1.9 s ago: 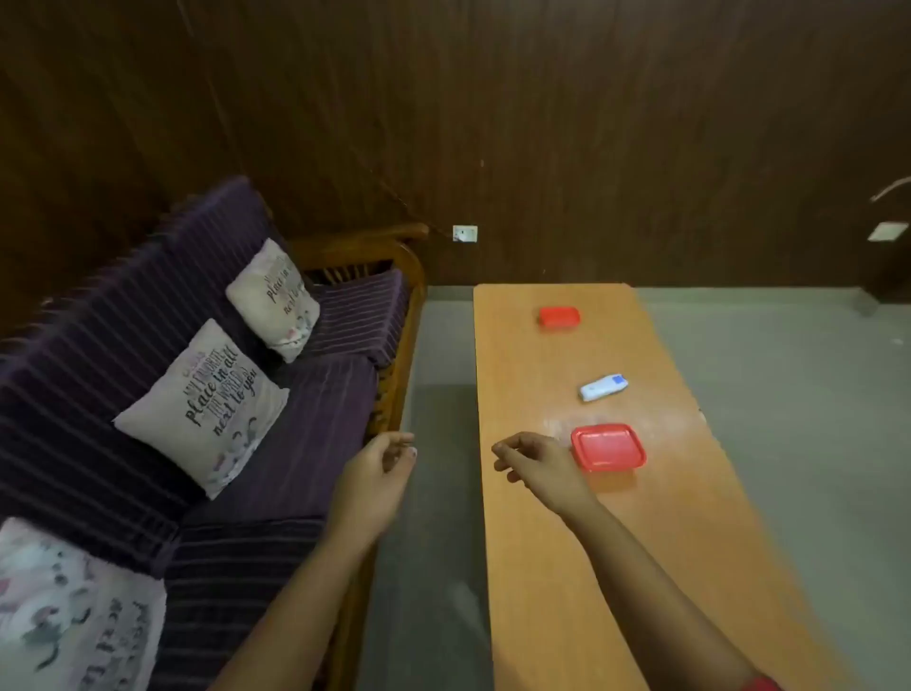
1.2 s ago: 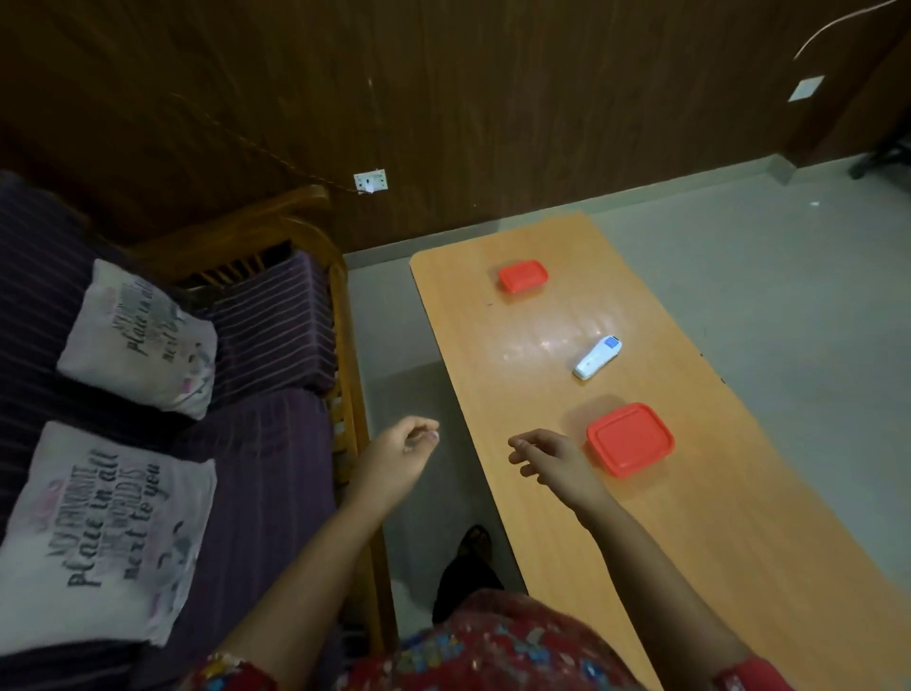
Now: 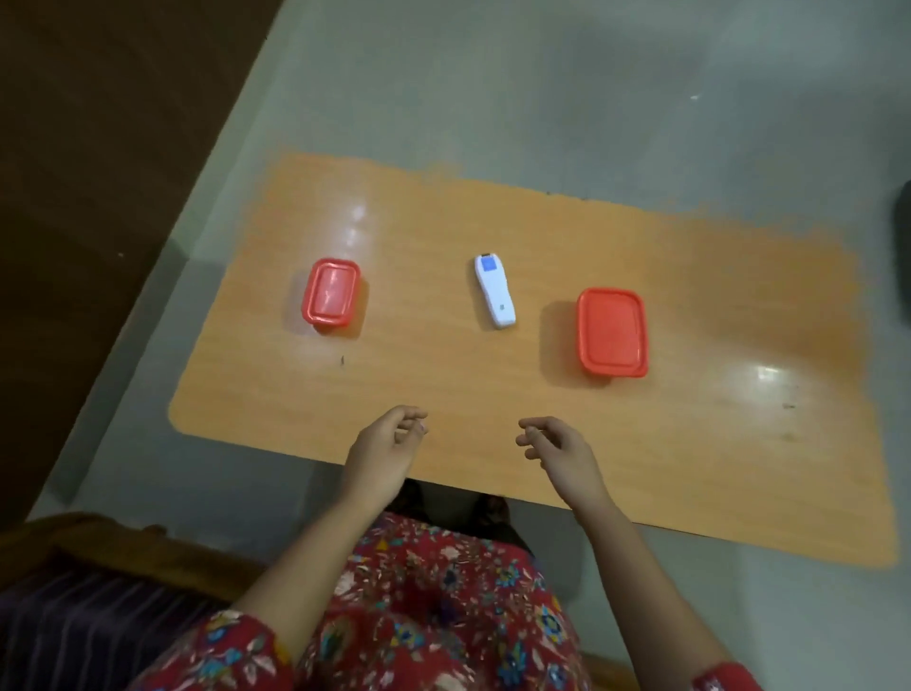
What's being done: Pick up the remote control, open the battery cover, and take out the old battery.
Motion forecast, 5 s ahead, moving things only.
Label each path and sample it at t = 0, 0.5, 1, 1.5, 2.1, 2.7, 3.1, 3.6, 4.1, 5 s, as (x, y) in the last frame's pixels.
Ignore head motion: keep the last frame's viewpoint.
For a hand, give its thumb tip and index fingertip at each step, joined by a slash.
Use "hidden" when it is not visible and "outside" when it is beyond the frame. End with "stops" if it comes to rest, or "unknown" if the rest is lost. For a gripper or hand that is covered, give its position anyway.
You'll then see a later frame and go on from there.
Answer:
white remote control: (495, 289) (495, 289) (495, 289) (495, 289) (493, 284) (448, 400) (458, 385) (461, 406) (440, 427) (433, 435)
white battery cover: hidden hidden hidden hidden hidden (462, 436) (478, 406) (449, 395) (420, 417) (414, 421)
left hand: (422, 417)/(428, 411) (429, 440)/(434, 430) (412, 498)/(417, 482) (422, 402)/(430, 392) (422, 367)/(430, 357) (406, 364)/(429, 366) (424, 382)/(421, 373) (421, 369)/(444, 367) (403, 363)/(433, 389) (389, 361)/(425, 393)
right hand: (533, 428)/(518, 426) (483, 441)/(476, 434) (465, 501)/(459, 491) (485, 427)/(484, 413) (484, 308)/(514, 295) (447, 434)/(456, 405) (450, 399)/(458, 382) (452, 398)/(443, 393) (427, 425)/(417, 419) (416, 425)/(410, 421)

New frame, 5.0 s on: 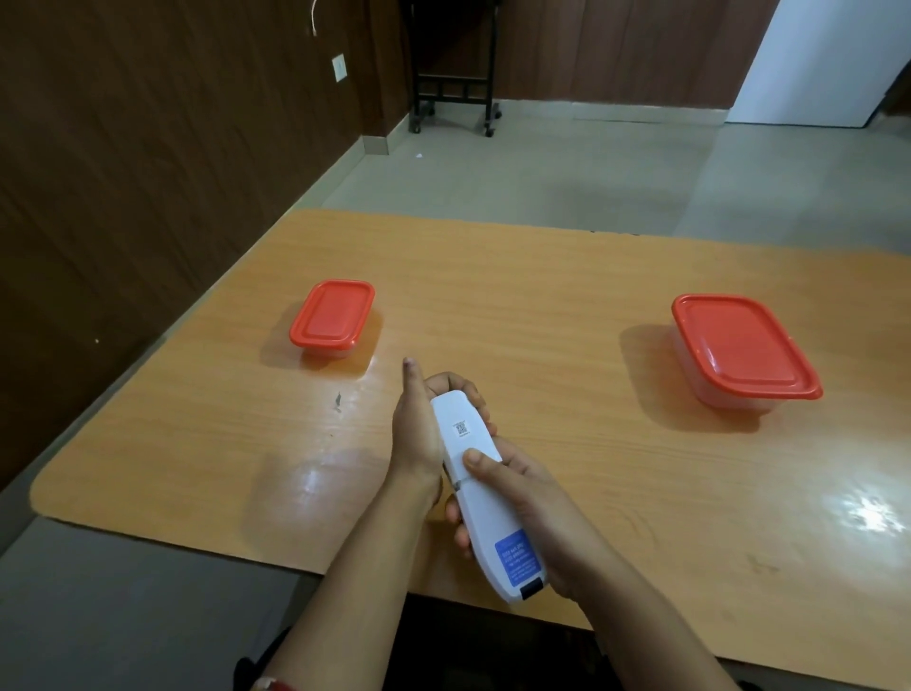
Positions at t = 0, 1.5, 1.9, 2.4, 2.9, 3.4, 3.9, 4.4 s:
white remote control: (488, 494) (457, 403) (448, 398) (424, 394) (455, 390) (473, 387) (467, 389) (444, 398)
white battery cover: (461, 429) (489, 431) (494, 423) (610, 396) (602, 392) stops
blue battery: hidden hidden hidden (447, 420) (459, 422) (472, 425) (487, 428) (537, 394)
blue battery: hidden hidden hidden (457, 413) (471, 418) (485, 422) (499, 427) (472, 421)
left hand: (414, 354)/(473, 406) (450, 385)/(458, 374) (436, 380)/(442, 368) (415, 378)/(425, 368) (444, 378)/(465, 379) (472, 393)/(494, 393) (459, 382)/(484, 389) (430, 378)/(450, 378)
right hand: (463, 452)/(449, 460) (470, 462)/(492, 407) (482, 448)/(496, 414) (598, 406)/(632, 393) (479, 424)/(472, 407) (473, 412)/(483, 419) (471, 412)/(482, 392) (532, 383)/(536, 375)

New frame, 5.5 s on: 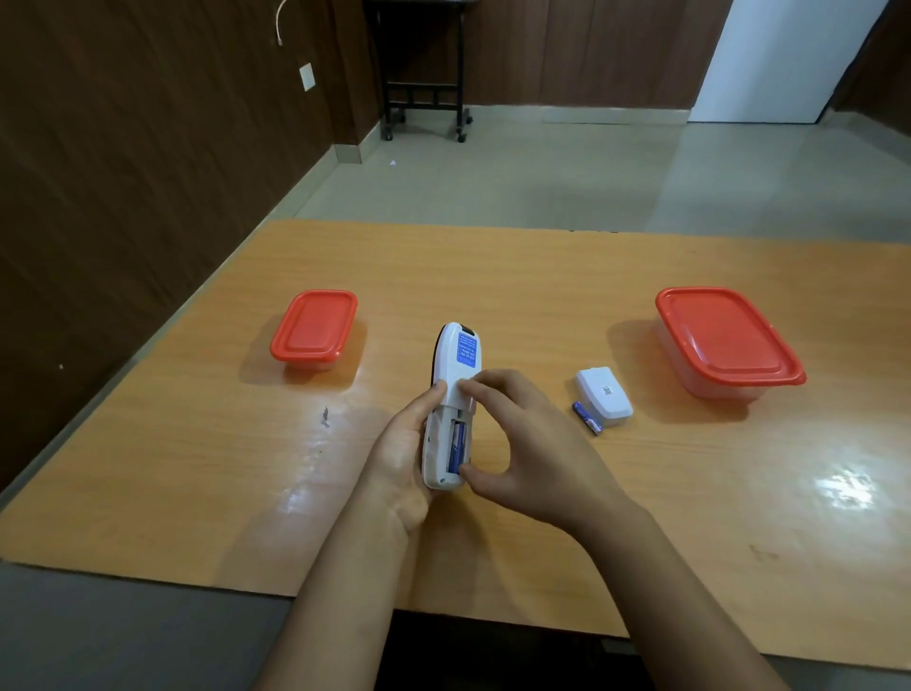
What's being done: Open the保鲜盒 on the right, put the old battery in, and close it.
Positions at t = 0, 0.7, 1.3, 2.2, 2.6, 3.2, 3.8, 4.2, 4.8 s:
white remote control: (453, 406) (450, 418) (443, 403) (454, 413) (488, 398) (516, 403) stops
blue battery: (457, 447) (454, 456) (461, 426) (551, 419) (586, 416) stops
large red lid: (729, 336) (729, 336) (729, 336) (729, 336) (729, 336) (729, 336) (747, 355) (736, 455) (709, 472)
large clear plastic container: (720, 365) (720, 365) (720, 365) (720, 365) (720, 365) (720, 365) (734, 382) (726, 480) (696, 486)
left hand: (450, 383)/(471, 377) (450, 391)/(471, 394) (443, 381)/(469, 378) (445, 394)/(458, 385) (462, 380)/(490, 380) (471, 372)/(489, 358) (553, 380)/(576, 375) (677, 526)/(626, 393) (717, 560)/(649, 420)
right hand: (462, 463)/(462, 376) (455, 481)/(456, 409) (463, 438)/(461, 409) (530, 403)/(538, 383) (489, 434)/(498, 401) (611, 367)/(619, 357) (804, 389)/(796, 388) (816, 440)/(769, 414) (727, 401)/(749, 408)

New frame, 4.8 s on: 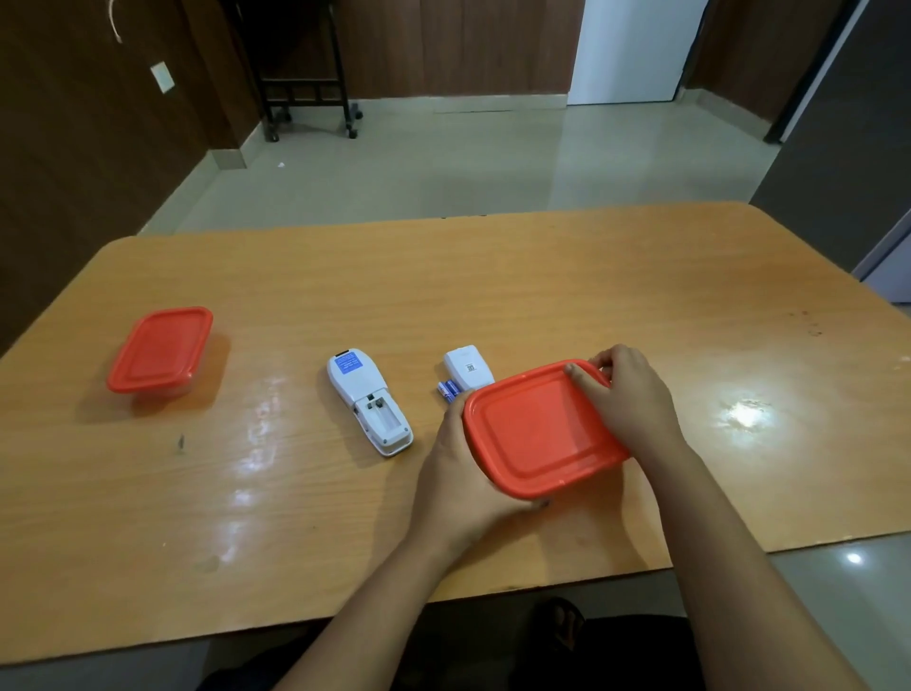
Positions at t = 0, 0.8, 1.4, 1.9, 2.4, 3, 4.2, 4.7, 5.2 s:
blue battery: (453, 389) (453, 389) (453, 389) (453, 389) (452, 397) (451, 407) (557, 450) stops
blue battery: (446, 393) (446, 393) (446, 393) (446, 393) (446, 402) (446, 412) (510, 437) stops
large red lid: (548, 427) (552, 416) (632, 332) (632, 334) (632, 334) (632, 334) (632, 334) (633, 349) (527, 371)
left hand: (557, 505)/(494, 390) (553, 502)/(503, 396) (557, 503)/(483, 375) (453, 432)/(457, 360) (443, 414)/(464, 400) (452, 408)/(471, 396) (462, 382)/(466, 353) (459, 382)/(451, 360) (423, 334)/(442, 348)
right hand: (570, 360)/(592, 362) (601, 343)/(604, 337) (667, 349)/(685, 344) (594, 350)/(612, 337) (579, 366)/(581, 358) (578, 368)/(577, 361) (604, 373)/(626, 347) (593, 382)/(651, 346) (555, 437)/(520, 338)

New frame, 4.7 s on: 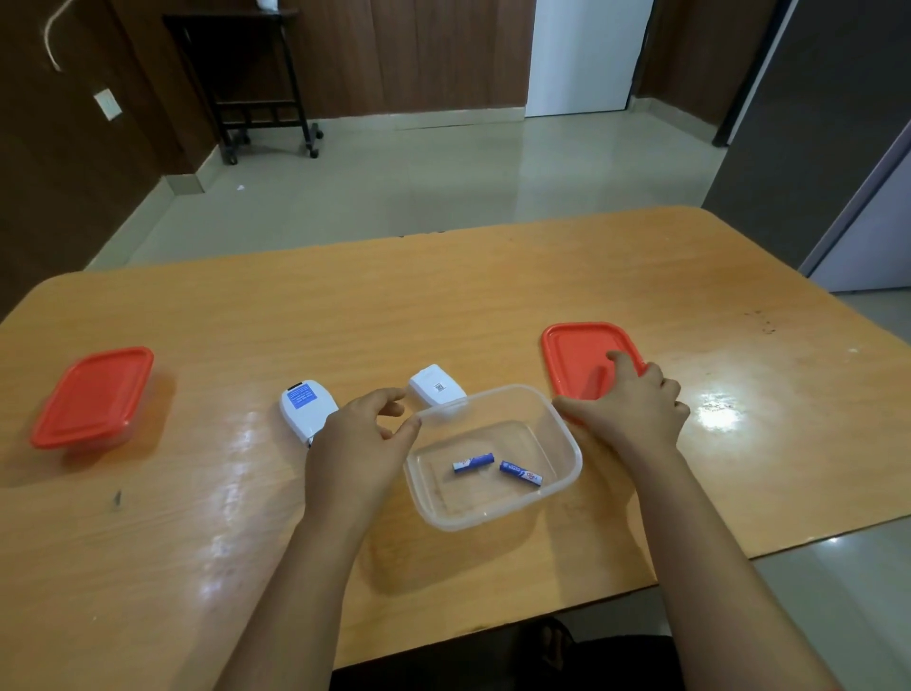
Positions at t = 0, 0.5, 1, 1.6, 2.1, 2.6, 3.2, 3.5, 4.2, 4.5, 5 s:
large red lid: (592, 362) (474, 401) (512, 420) (487, 453) (490, 456) (488, 462) (523, 448) (635, 297) (685, 202) (679, 204) (662, 205)
large clear plastic container: (492, 457) (492, 457) (492, 457) (481, 479) (488, 479) (486, 484) (530, 484) (643, 315) (681, 221) (675, 224) (661, 224)
left hand: (415, 410)/(407, 387) (373, 364)/(396, 376) (425, 401)/(424, 411) (400, 417)/(400, 447) (398, 402)/(397, 424) (399, 413)/(402, 436) (466, 476)/(437, 449) (598, 323)/(567, 297) (658, 226)/(643, 210) (654, 232)/(637, 217) (644, 239)/(641, 233)
right hand: (557, 397)/(612, 355) (514, 464)/(470, 363) (563, 362)/(544, 351) (511, 381)/(494, 383) (542, 376)/(540, 409) (542, 382)/(549, 405) (576, 454)/(591, 437) (678, 331)/(681, 328) (712, 218)/(714, 220) (712, 214)/(714, 219) (723, 247)/(712, 246)

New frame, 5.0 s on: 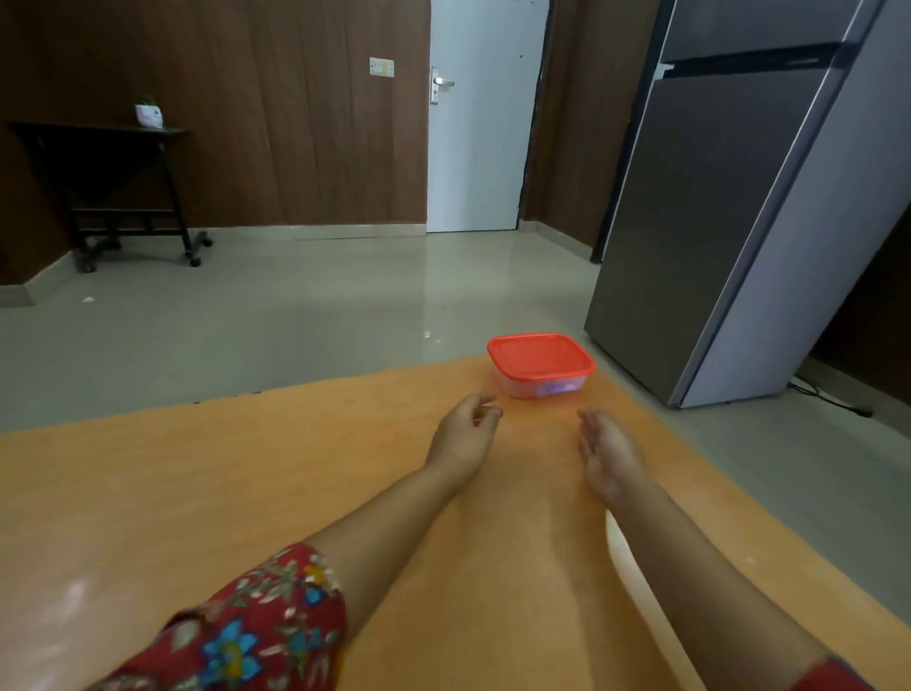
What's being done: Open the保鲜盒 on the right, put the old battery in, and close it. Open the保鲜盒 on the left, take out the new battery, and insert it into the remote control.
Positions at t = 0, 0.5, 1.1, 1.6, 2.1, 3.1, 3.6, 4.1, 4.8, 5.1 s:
left hand: (494, 412)/(494, 399) outside unknown
right hand: (587, 412)/(578, 406) outside unknown

